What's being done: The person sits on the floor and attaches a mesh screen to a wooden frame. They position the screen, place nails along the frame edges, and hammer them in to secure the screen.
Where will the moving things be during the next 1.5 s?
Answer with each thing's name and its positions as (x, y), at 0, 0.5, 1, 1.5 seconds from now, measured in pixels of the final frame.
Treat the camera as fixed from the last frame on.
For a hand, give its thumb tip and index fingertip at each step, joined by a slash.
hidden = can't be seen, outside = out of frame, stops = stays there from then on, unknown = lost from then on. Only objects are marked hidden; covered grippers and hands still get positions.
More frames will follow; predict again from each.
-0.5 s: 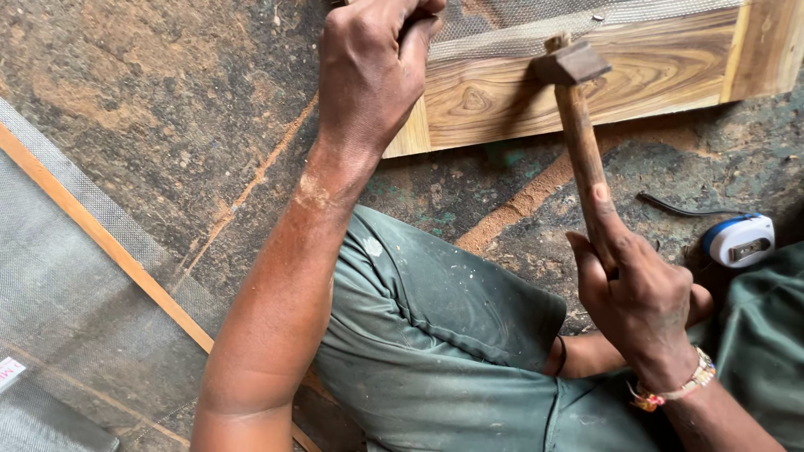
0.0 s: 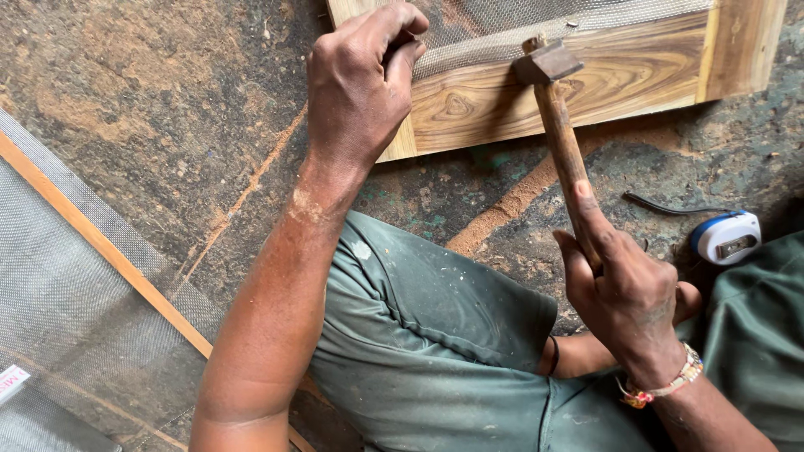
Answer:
wooden-handled hammer: (563, 146) (563, 133) (565, 121) (561, 137)
left hand: (419, 37)/(422, 22) (474, 21)/(475, 10) (487, 29)/(492, 19) (485, 31)/(495, 19)
right hand: (558, 235)/(583, 181) (559, 227)/(579, 172) (558, 217)/(583, 157) (555, 228)/(583, 171)

